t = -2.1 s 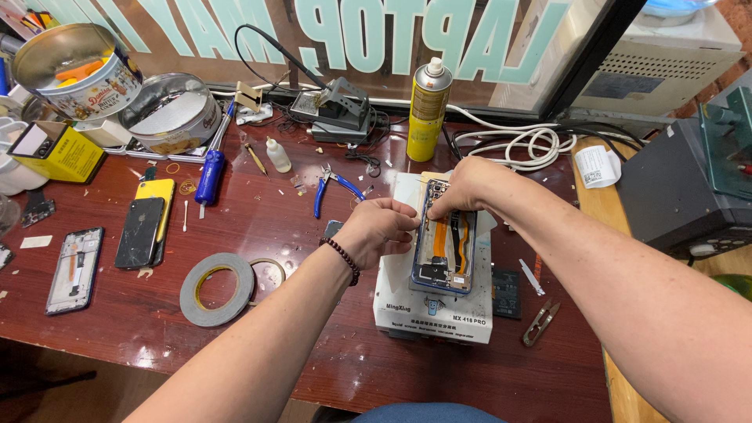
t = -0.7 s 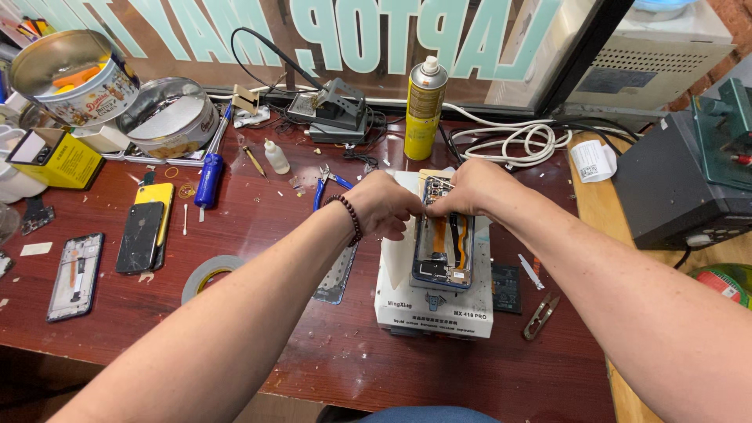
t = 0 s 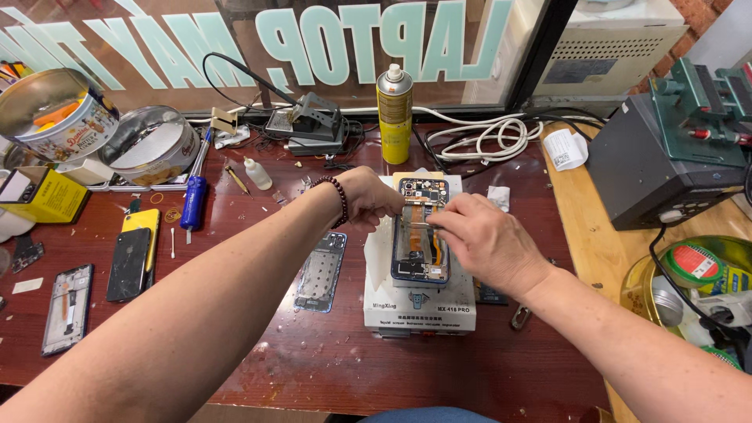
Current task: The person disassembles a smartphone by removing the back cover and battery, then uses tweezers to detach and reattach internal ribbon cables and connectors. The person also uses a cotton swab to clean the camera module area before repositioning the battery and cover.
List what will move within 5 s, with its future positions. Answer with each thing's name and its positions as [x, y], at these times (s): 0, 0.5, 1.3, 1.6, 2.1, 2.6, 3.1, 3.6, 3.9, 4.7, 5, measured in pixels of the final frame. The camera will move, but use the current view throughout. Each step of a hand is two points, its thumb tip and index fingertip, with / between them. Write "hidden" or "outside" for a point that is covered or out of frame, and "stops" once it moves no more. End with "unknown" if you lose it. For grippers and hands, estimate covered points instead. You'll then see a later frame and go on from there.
metal tweezers: [424, 224] [420, 226] [423, 208] stops
right hand: [444, 234]/[432, 220] [440, 236]/[429, 223] [440, 215]/[433, 209] stops

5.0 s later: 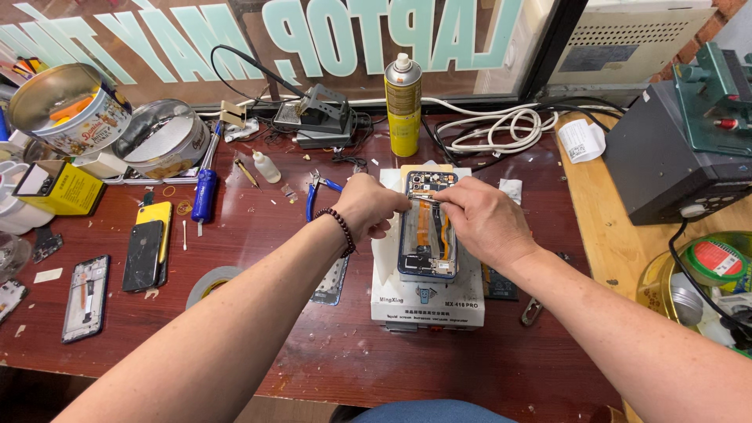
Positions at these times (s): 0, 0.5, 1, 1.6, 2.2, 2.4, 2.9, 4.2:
metal tweezers: [430, 199] [430, 200] [430, 199] [452, 185] [443, 177] [439, 178] [432, 173] [430, 206]
right hand: [444, 205]/[436, 200] [444, 206]/[436, 199] [443, 205]/[437, 197] [457, 192]/[453, 182] [449, 200]/[423, 193] [448, 199]/[421, 194] [444, 191]/[421, 186] [446, 211]/[436, 205]

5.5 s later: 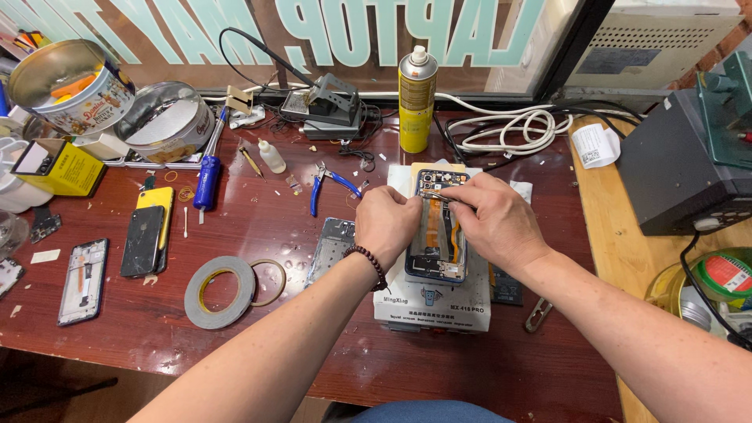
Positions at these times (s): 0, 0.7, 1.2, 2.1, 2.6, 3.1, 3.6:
metal tweezers: [442, 197] [447, 188] [444, 155] [437, 164] [438, 169] [438, 168] [434, 185]
left hand: [416, 200]/[405, 210] [421, 202]/[405, 208] [423, 201]/[408, 207] [419, 213]/[407, 212] stops
right hand: [455, 205]/[445, 194] [456, 195]/[450, 185] [428, 193]/[446, 177] [426, 196]/[444, 179] [427, 193]/[442, 174] [433, 185]/[441, 175] [430, 204]/[430, 199]

